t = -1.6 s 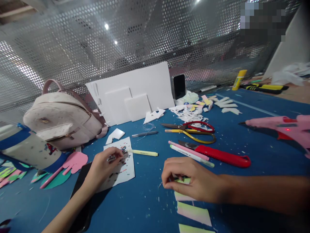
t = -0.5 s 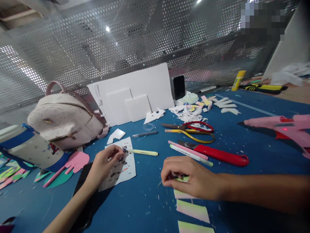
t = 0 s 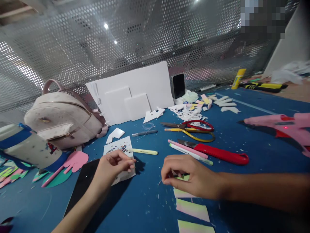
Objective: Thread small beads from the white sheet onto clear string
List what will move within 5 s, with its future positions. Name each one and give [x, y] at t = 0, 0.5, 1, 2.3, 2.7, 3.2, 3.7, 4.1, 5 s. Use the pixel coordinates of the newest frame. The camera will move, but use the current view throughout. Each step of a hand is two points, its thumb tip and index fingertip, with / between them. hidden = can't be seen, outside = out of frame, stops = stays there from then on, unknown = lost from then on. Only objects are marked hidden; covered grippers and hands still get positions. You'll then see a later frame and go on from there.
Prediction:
clear string: [160, 181] [163, 177] [166, 175] [165, 180] stops
small bead: [134, 161] [162, 190] [164, 193] [163, 190] [160, 187] [158, 182] hidden hidden hidden
left hand: [135, 160]/[132, 164] [162, 187]/[152, 185] [168, 191]/[154, 188] [168, 190]/[154, 183] [161, 187]/[151, 179] [161, 179]/[155, 179] [157, 175]/[154, 176] [157, 173]/[155, 175] [158, 174]/[155, 173]
right hand: [164, 179]/[167, 185] [169, 177]/[171, 181] [173, 178]/[175, 183] [171, 180]/[174, 185] [171, 177]/[173, 181] [170, 177]/[172, 180] [170, 175]/[171, 179] [169, 176]/[170, 180] [171, 176]/[174, 179]

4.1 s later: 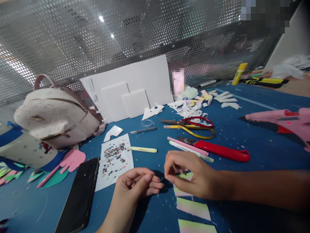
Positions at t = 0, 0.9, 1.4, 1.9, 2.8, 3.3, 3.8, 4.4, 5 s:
clear string: [163, 179] [164, 177] [165, 178] [165, 178] [164, 181] [161, 183] [163, 172] [168, 166] [159, 179]
left hand: [157, 173]/[154, 174] [158, 173]/[155, 172] [162, 177]/[156, 174] [161, 178]/[156, 175] [161, 177]/[157, 180] [167, 181]/[159, 182] [162, 182]/[155, 186] [158, 182]/[152, 187] [158, 178]/[153, 182]
right hand: [169, 175]/[170, 180] [172, 175]/[175, 179] [174, 179]/[178, 183] [173, 181]/[175, 183] [171, 183]/[167, 182] [163, 184]/[164, 184] [169, 158]/[169, 160] [173, 147]/[169, 152] [162, 179]/[163, 181]

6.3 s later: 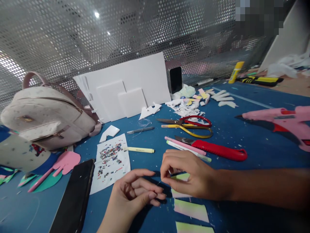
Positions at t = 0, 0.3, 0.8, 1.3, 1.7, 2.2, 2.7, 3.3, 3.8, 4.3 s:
clear string: [161, 183] [161, 182] [160, 185] [158, 186] [158, 190] [161, 176] [158, 183] [159, 174] stops
left hand: [160, 190]/[154, 174] [160, 190]/[154, 174] [159, 186]/[155, 174] [163, 187]/[157, 186] [166, 188]/[158, 184] [161, 186]/[154, 181] [157, 180]/[153, 176] [140, 178]/[145, 174] [141, 184]/[143, 190] [146, 180]/[144, 181]
right hand: [164, 179]/[167, 181] [164, 179]/[166, 182] [164, 181]/[166, 186] [162, 185]/[164, 189] [160, 190]/[160, 189] [167, 149]/[162, 150] [159, 181]/[160, 183] [159, 168]/[163, 173] [159, 170]/[164, 175] [162, 167]/[164, 171]

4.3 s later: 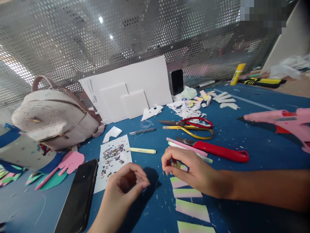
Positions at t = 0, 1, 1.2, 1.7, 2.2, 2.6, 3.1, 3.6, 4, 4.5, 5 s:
clear string: [163, 174] [163, 175] [163, 174] [163, 174] [163, 176] [161, 186] [160, 193] [164, 185] [167, 189] [157, 165] [157, 163]
small bead: [149, 184] [156, 187] [156, 188] [156, 187] [154, 186] [158, 190] [160, 194] hidden hidden hidden hidden
left hand: [148, 179]/[146, 180] [158, 183]/[147, 162] [158, 183]/[148, 163] [158, 182]/[149, 164] [157, 181]/[151, 169] [160, 185]/[155, 182] [162, 188]/[151, 185] outside/[180, 231] [158, 207]/[170, 203] [158, 203]/[171, 203] [125, 160]/[129, 160]
right hand: [164, 167]/[166, 171] [166, 169]/[167, 173] [166, 168]/[167, 173] [166, 168]/[167, 173] [165, 170]/[167, 176] [163, 181]/[161, 184] [162, 190]/[163, 191] [164, 160]/[167, 165] [165, 171]/[159, 172] [164, 191]/[161, 191] [162, 182]/[164, 185]

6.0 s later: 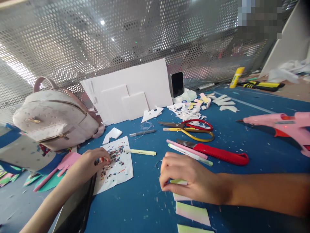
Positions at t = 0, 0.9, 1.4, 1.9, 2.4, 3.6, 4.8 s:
clear string: [157, 164] [157, 164] [157, 164] [157, 164] [160, 163] [160, 185] [160, 186]
small bead: hidden hidden hidden [111, 159] [150, 186] [156, 190] [157, 190]
left hand: [110, 160]/[110, 164] [110, 160]/[109, 163] [107, 161]/[109, 162] [108, 160]/[111, 161] [146, 182]/[146, 176] [155, 186]/[151, 173] [156, 187]/[150, 170]
right hand: [161, 186]/[164, 191] [162, 186]/[164, 190] [162, 186]/[164, 190] [162, 186]/[164, 190] [166, 179]/[167, 184] stops

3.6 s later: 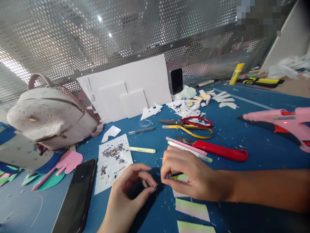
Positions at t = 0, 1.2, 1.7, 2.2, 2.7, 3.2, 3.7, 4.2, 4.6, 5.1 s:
clear string: [159, 182] [160, 184] [158, 163] stops
small bead: [156, 187] [157, 187] [160, 190] [161, 195] hidden hidden hidden hidden hidden hidden
left hand: [155, 183]/[150, 170] [155, 185]/[149, 168] [158, 187]/[154, 178] [162, 192]/[156, 190] [160, 196]/[160, 203] [159, 192]/[159, 198] [120, 157]/[122, 158] [118, 158]/[119, 161] stops
right hand: [164, 178]/[166, 182] [165, 178]/[167, 182] [164, 184]/[165, 188] [162, 192]/[162, 193] [162, 190]/[162, 192] [163, 192]/[162, 196] [162, 182]/[164, 188] stops

